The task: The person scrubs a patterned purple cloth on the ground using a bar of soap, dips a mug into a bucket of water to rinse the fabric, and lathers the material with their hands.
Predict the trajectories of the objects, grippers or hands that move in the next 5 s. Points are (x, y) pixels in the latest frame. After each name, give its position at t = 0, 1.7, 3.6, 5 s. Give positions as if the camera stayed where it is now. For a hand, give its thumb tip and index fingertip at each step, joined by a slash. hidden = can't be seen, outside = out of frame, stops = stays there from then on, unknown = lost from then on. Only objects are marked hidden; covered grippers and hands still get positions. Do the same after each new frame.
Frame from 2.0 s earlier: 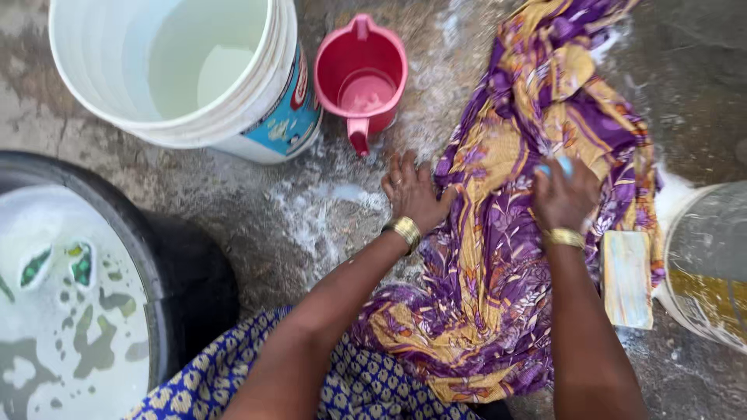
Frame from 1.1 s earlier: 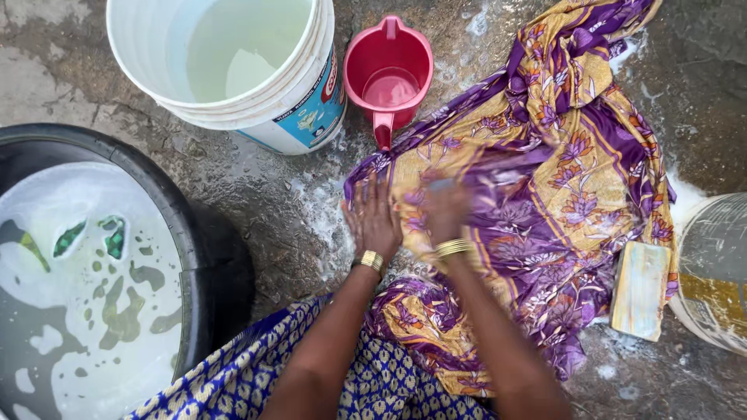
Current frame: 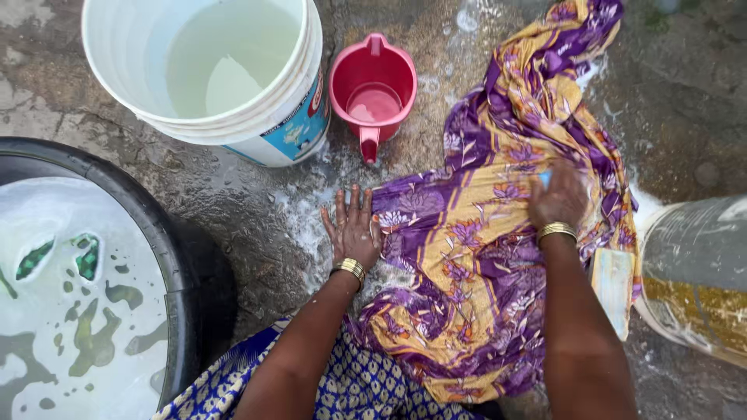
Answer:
left hand: (375, 218)/(367, 188) (374, 217)/(366, 188) (375, 216)/(365, 187) (407, 217)/(403, 180)
right hand: (528, 177)/(548, 154) (520, 197)/(516, 173) (507, 189)/(509, 185) (563, 190)/(574, 184)

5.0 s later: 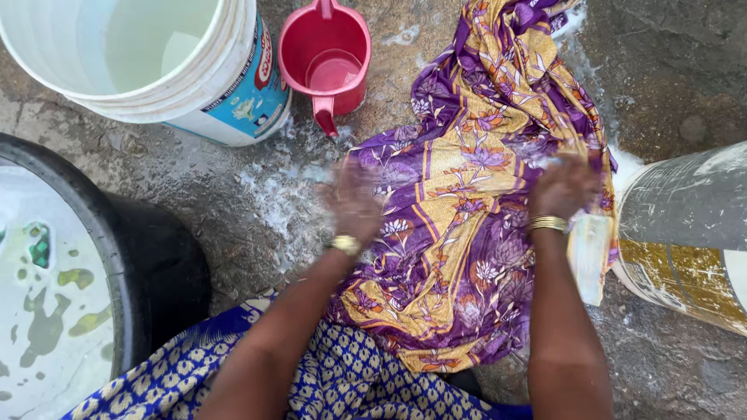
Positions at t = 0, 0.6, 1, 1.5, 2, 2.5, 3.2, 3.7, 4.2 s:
purple and yellow floral cloth: (473, 192) (472, 188) (474, 185) (462, 178) (477, 170) (478, 175) (475, 168) (478, 175) (464, 176)
blue soap bar: hidden (546, 166) (359, 162) (457, 149) (552, 137) (495, 197) (533, 99) (572, 163) hidden
left hand: (375, 198)/(369, 160) (435, 181)/(450, 173) (334, 193)/(335, 181) (342, 189)/(344, 177) (478, 240)/(483, 206) (469, 132)/(468, 99) (511, 237)/(519, 200) (472, 228)/(480, 222) (377, 299)/(391, 293)
right hand: (535, 163)/(546, 156) (528, 168)/(540, 158) (359, 175)/(358, 162) (505, 150)/(519, 139) (544, 141)/(546, 138) (485, 206)/(488, 193) (527, 112)/(526, 98) (558, 170)/(566, 157) (386, 202)/(376, 184)

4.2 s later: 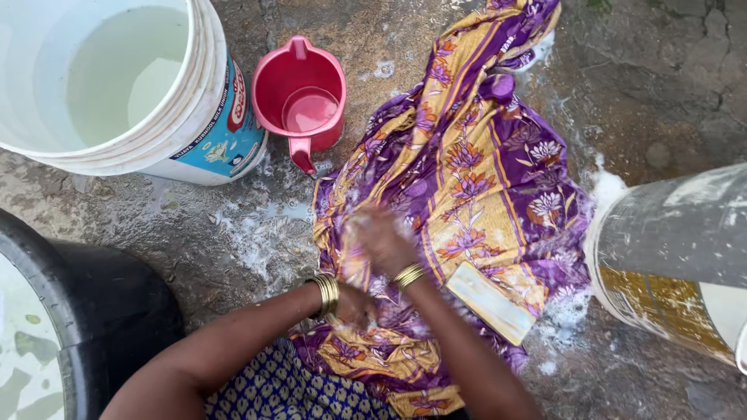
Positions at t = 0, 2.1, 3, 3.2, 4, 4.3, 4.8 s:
purple and yellow floral cloth: (449, 204) (428, 214) (443, 224) (437, 220) (444, 210) (439, 216) (443, 216)
blue soap bar: hidden (519, 215) (442, 259) (524, 213) (492, 178) stops
left hand: (370, 336)/(384, 327) (480, 223)/(483, 195) (413, 281)/(418, 246) (414, 280)/(419, 246) (418, 272)/(416, 241) stops
right hand: (373, 235)/(362, 217) (513, 226)/(518, 204) (466, 249)/(475, 231) (518, 219)/(536, 203) (441, 256)/(446, 231) (526, 243)/(551, 218) (512, 242)/(531, 214)

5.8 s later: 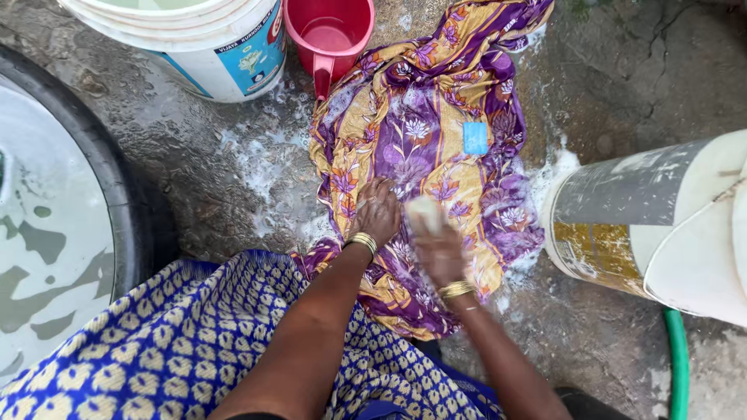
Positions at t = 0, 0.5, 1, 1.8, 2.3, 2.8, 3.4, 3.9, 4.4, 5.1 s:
purple and yellow floral cloth: (426, 169) (425, 171) (421, 172) (423, 173) (422, 186) (425, 211) (426, 188) (411, 181) (405, 187) (403, 169)
rectangular scrub brush: (427, 222) (498, 203) (479, 189) (463, 225) (512, 248) (492, 270) (520, 283) (488, 243) (538, 214) (544, 178)
left hand: (395, 211)/(390, 201) (395, 214)/(389, 203) (394, 216)/(390, 205) (395, 211)/(390, 198) (380, 209)/(375, 182) (338, 211)/(326, 198) (427, 243)/(443, 222) (387, 243)/(389, 241) (381, 266)/(378, 261) (453, 252)/(465, 227)
right hand: (444, 237)/(452, 216) (469, 226)/(478, 216) (466, 206)/(469, 211) (457, 245)/(469, 227) (489, 242)/(508, 227) (469, 261)/(480, 245) (491, 270)/(518, 251) (464, 239)/(473, 219) (502, 215)/(511, 204) (496, 194)/(517, 174)

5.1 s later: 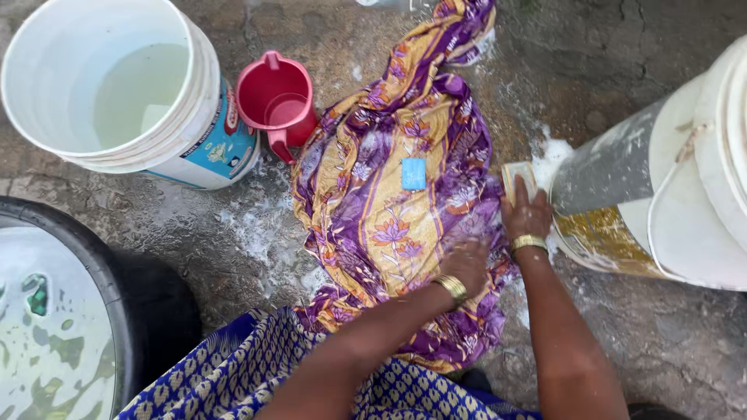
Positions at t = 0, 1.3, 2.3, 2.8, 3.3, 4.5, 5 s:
purple and yellow floral cloth: (403, 204) (403, 207) (432, 177) (441, 186) (433, 181) (420, 163) (417, 159)
blue soap bar: (413, 174) (413, 174) (413, 174) (416, 168) (418, 163) hidden (368, 120)
rectangular scrub brush: (519, 187) (501, 122) (510, 131) stops
left hand: (476, 273)/(481, 245) (469, 351)/(477, 344) (528, 365)/(537, 356) (407, 271)/(408, 259) (476, 353)/(478, 345) (354, 257)/(352, 229) (357, 248)/(356, 220)
right hand: (503, 202)/(519, 176) (496, 140)/(514, 121) (504, 141)/(510, 140) (491, 176)/(495, 160) (441, 170)/(437, 163) (421, 176)/(428, 166) (390, 133)/(393, 120)

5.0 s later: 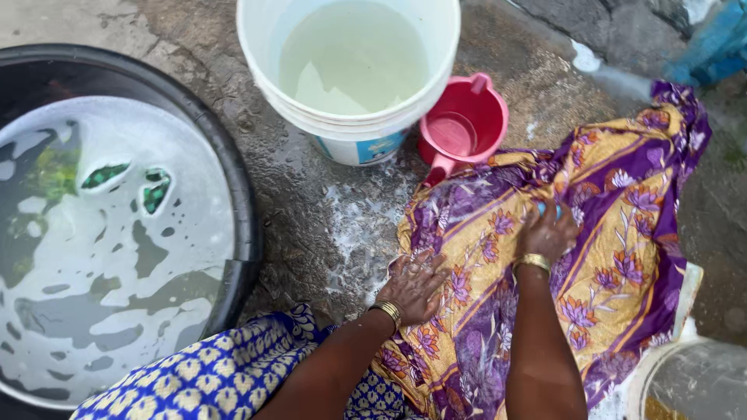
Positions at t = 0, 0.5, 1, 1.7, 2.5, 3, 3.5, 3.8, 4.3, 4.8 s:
purple and yellow floral cloth: (543, 257) (531, 280) (548, 299) (536, 301) (536, 287) (528, 278) (523, 273) (526, 289) (569, 315) (564, 315)
blue soap bar: (549, 210) (534, 306) (452, 282) hidden hidden hidden hidden hidden (461, 318) (496, 297)
pink plastic mug: (463, 125) (463, 125) (487, 157) (510, 237) (476, 138) stops
left hand: (435, 297)/(447, 269) (430, 207)/(408, 193) (482, 171)/(470, 178) (512, 218)/(494, 217) (442, 218)/(421, 193) (415, 255)/(413, 224) (418, 256)/(417, 226) (437, 252)/(437, 230) (442, 397)/(454, 394) (445, 390)/(462, 388)
right hand: (527, 211)/(537, 202) (520, 307)/(527, 301) (443, 294)/(444, 282) (471, 279)/(482, 269) (496, 331)/(502, 315) (503, 229)/(509, 218) (564, 259)/(566, 260) (559, 336)/(568, 331) (469, 325)/(466, 312) (490, 299)/(497, 284)

